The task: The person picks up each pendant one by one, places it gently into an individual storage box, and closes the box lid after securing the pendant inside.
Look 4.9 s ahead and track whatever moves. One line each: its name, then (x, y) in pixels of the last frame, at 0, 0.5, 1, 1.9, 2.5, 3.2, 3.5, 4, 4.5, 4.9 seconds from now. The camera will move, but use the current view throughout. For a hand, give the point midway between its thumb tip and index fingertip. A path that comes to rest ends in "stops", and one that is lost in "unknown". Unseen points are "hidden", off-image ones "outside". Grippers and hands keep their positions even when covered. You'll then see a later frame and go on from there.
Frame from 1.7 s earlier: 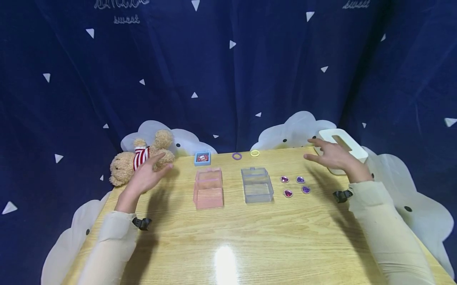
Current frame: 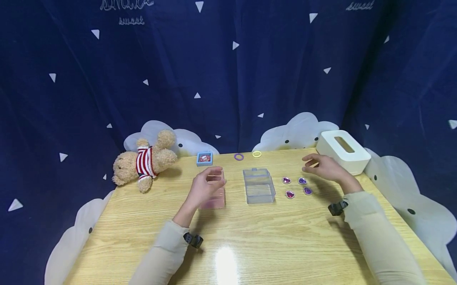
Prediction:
purple heart pendant: (303, 181) (303, 181) (303, 181) (302, 180) (302, 179) (291, 175) (284, 176) (273, 179) (266, 183) (263, 188)
left hand: (226, 175) (240, 181) (247, 186) (249, 187) stops
right hand: (304, 165) (303, 170) (304, 177) (302, 180) (302, 179) (292, 176) (285, 177) (274, 181) (268, 184) (265, 190)

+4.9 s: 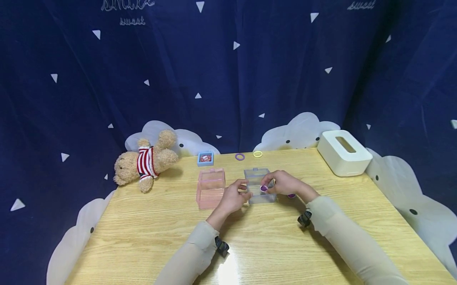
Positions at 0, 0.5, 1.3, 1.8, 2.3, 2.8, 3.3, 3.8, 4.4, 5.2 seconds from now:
purple heart pendant: (309, 191) (309, 191) (309, 191) (309, 191) (309, 191) (309, 191) (308, 191) (308, 190) (304, 184) (288, 178)
right hand: (266, 190) (265, 191) (271, 182) (289, 178) (303, 184) (307, 189) (308, 190) (308, 191) (305, 186) (289, 179)

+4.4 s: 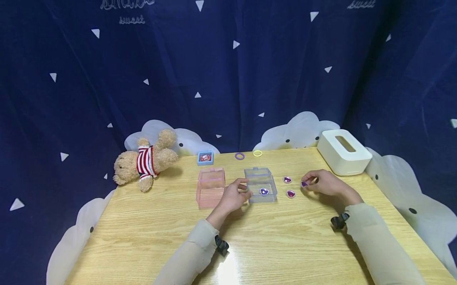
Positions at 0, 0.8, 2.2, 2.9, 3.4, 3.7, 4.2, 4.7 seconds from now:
purple heart pendant: (304, 184) (288, 178) (265, 187) (263, 192) (260, 196) stops
left hand: (253, 186) (253, 186) (252, 186) (253, 186) (252, 186) (251, 186) (244, 185) (226, 182)
right hand: (305, 185) (289, 178) (266, 188) (265, 190) (266, 187) (269, 182) (276, 174) (284, 173)

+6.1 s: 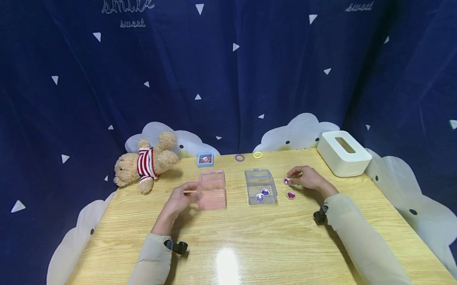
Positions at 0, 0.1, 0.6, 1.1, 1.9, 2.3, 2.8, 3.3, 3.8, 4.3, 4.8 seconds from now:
magenta heart pendant: (287, 181) (287, 181) (287, 181) (286, 180) (281, 173) (270, 174) (253, 178) (234, 183) (221, 189) (216, 192) (215, 195)
right hand: (290, 179) (289, 179) (288, 181) (288, 181) (282, 175) (271, 175) (254, 179) (236, 185) (223, 190) (218, 195) (217, 197)

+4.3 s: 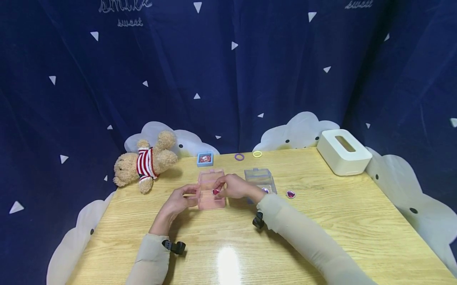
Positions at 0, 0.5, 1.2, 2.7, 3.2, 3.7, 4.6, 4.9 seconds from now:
right hand: (217, 194) (216, 196) (217, 195) (252, 179) (275, 175) (288, 186) (292, 195) (292, 194)

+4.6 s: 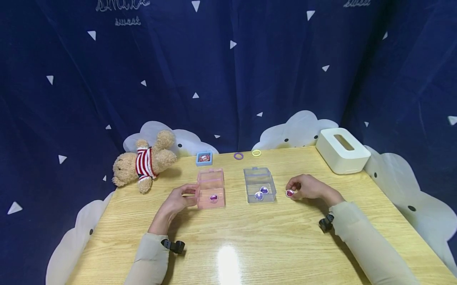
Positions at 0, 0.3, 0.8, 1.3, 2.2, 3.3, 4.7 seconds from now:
magenta heart pendant: (290, 192) (289, 191) (288, 183) (276, 177) (245, 177) (216, 190) (219, 201)
right hand: (292, 194) (291, 193) (289, 184) (278, 179) (247, 179) (219, 191) (216, 190)

